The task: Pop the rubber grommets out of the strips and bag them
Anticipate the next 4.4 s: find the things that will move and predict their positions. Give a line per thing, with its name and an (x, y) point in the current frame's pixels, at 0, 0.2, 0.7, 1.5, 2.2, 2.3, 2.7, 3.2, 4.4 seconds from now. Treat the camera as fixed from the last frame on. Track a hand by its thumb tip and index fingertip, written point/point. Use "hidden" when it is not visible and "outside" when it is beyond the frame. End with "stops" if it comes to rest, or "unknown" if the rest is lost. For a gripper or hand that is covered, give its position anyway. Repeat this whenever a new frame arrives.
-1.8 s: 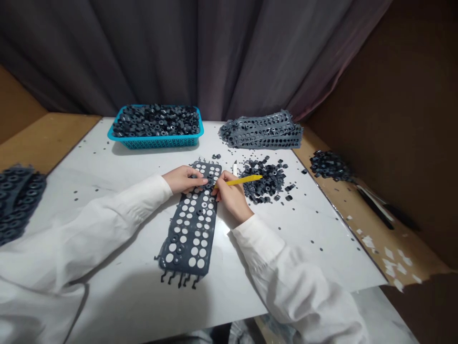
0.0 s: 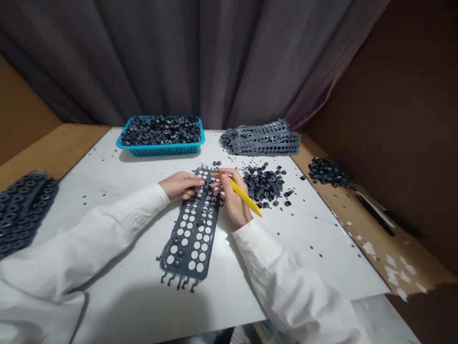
yellow craft knife: (242, 195) (238, 203) (233, 203) (227, 203) (227, 202) (227, 202) (228, 203) (228, 205) (251, 191)
handful of black grommets: (200, 187) (197, 189) (132, 106) hidden hidden hidden hidden hidden hidden
left hand: (207, 183)/(200, 188) (209, 184)/(203, 190) (143, 107)/(142, 108) (156, 114)/(150, 114) (155, 116)/(153, 113) (156, 117)/(153, 113) (156, 116)/(151, 111) (157, 177)/(161, 173) (193, 243)/(192, 231)
right hand: (223, 177)/(218, 175) (222, 180)/(214, 182) (220, 181)/(214, 186) (214, 184)/(207, 190) (214, 183)/(209, 191) (214, 182)/(209, 191) (214, 183)/(209, 190) (214, 184)/(209, 191) (244, 174)/(244, 168)

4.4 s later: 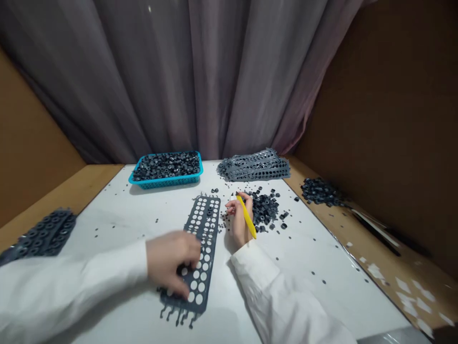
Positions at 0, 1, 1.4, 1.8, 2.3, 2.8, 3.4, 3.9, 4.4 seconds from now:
yellow craft knife: (246, 215) (233, 220) (231, 218) (233, 217) (237, 216) (235, 216) (229, 213) (229, 219) (219, 212)
mostly emptied rubber strip: (198, 250) (195, 274) (195, 273) (196, 269) (196, 270) (195, 270) (197, 269) (197, 268) (198, 263)
handful of black grommets: hidden hidden hidden hidden hidden hidden hidden (185, 216) (163, 238)
left hand: (193, 270)/(193, 258) (203, 226)/(203, 221) (208, 226)/(207, 228) (202, 207)/(200, 208) (207, 209)/(209, 213) (202, 207)/(204, 206) (213, 220)/(210, 220) (190, 213)/(191, 217) (167, 234)/(168, 235)
right hand: (238, 199)/(238, 193) (218, 220)/(217, 228) (216, 219)/(218, 227) (217, 217)/(218, 225) (220, 214)/(218, 220) (219, 215)/(217, 220) (217, 214)/(218, 222) (217, 208)/(214, 207) (215, 205)/(212, 200)

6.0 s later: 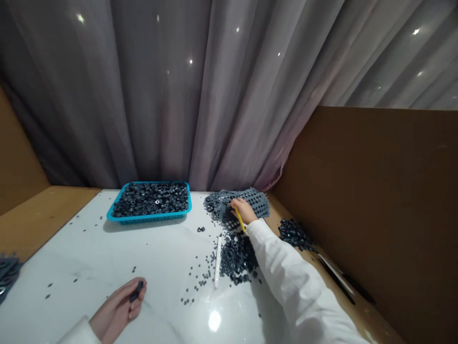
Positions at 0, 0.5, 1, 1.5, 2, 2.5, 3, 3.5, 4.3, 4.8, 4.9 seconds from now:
yellow craft knife: (239, 218) (232, 199) (235, 225) outside (185, 320) (185, 320) (185, 320) (184, 323) (188, 340) outside outside
handful of black grommets: (137, 290) (136, 293) (112, 312) (94, 257) hidden hidden hidden hidden hidden hidden hidden
left hand: (142, 283)/(144, 284) (143, 280)/(144, 284) (117, 295)/(117, 308) (109, 236)/(113, 242) (148, 175)/(147, 174) (141, 180)/(140, 179) (138, 178)/(137, 178) (136, 178)/(135, 178) outside outside outside
right hand: (234, 208)/(236, 205) (228, 194)/(228, 192) (221, 216)/(227, 213) (163, 322)/(170, 318) (167, 320)/(178, 316) (169, 322)/(179, 315) (169, 320)/(179, 314) (166, 319)/(178, 316) (167, 320)/(176, 320) (166, 322)/(174, 322) (165, 324)/(174, 322)

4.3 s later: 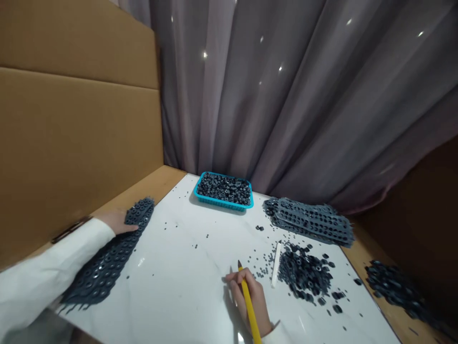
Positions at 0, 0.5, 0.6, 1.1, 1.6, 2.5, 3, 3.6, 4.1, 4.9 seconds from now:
yellow craft knife: (250, 308) (251, 313) (250, 312) outside outside (259, 254) (298, 280) (276, 324) (275, 329) (279, 334)
full rubber grommet strip: (111, 256) (103, 251) (98, 244) hidden hidden (230, 283) (232, 287) (235, 285) (234, 279) (232, 276)
left hand: (139, 224)/(129, 220) (130, 204)/(123, 203) (122, 198)/(114, 197) (229, 307)/(223, 277) (232, 287)/(232, 262) (237, 269)/(243, 249) (228, 337)/(231, 315) (233, 320)/(235, 312) (234, 319)/(236, 316) (235, 319)/(238, 318)
right hand: (233, 282)/(240, 286) (233, 283)/(240, 287) (233, 284)/(240, 287) (232, 283)/(255, 275) (265, 285)/(293, 295) (256, 234)/(258, 240) (282, 255)/(278, 248) (253, 317)/(255, 325) (254, 319)/(258, 335) (254, 319)/(257, 332)

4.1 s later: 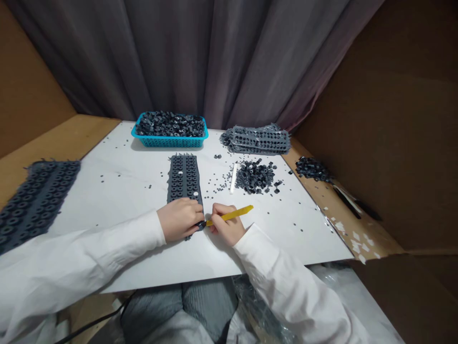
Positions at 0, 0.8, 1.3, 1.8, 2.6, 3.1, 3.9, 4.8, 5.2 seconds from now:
left hand: (198, 225)/(200, 223) (199, 225)/(202, 224) (200, 223)/(197, 226) (200, 219)/(199, 223) (186, 209)/(196, 201) (189, 207)/(205, 197) (202, 205)/(201, 210) (198, 213)/(201, 212) (198, 208)/(198, 214)
right hand: (213, 218)/(217, 225) (214, 217)/(216, 224) (212, 219)/(216, 227) (213, 217)/(217, 226) (213, 214)/(215, 218) (213, 214)/(215, 218) (213, 213)/(216, 221) (212, 208)/(213, 211) (212, 208)/(214, 214)

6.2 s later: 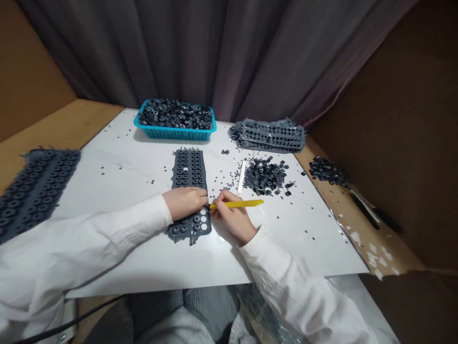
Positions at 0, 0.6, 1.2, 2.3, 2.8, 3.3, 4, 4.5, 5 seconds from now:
yellow craft knife: (237, 204) (241, 195) (234, 197) (249, 201) (234, 209) (226, 205) (225, 188) hidden hidden
clear plastic zip bag: hidden hidden (63, 158) (63, 158) (63, 158) (63, 158) (67, 156) (78, 159) (53, 155)
handful of black grommets: hidden hidden hidden hidden (161, 178) (98, 171) outside (23, 159) hidden
left hand: (201, 205)/(200, 207) (202, 189)/(208, 189) (206, 194)/(205, 198) unknown
right hand: (217, 203)/(218, 207) (220, 192)/(221, 196) (217, 196)/(219, 202) (228, 187)/(227, 191) (225, 194)/(219, 193) (224, 186)/(217, 181) (92, 159)/(82, 154) (101, 166)/(87, 159) (107, 169)/(102, 167)

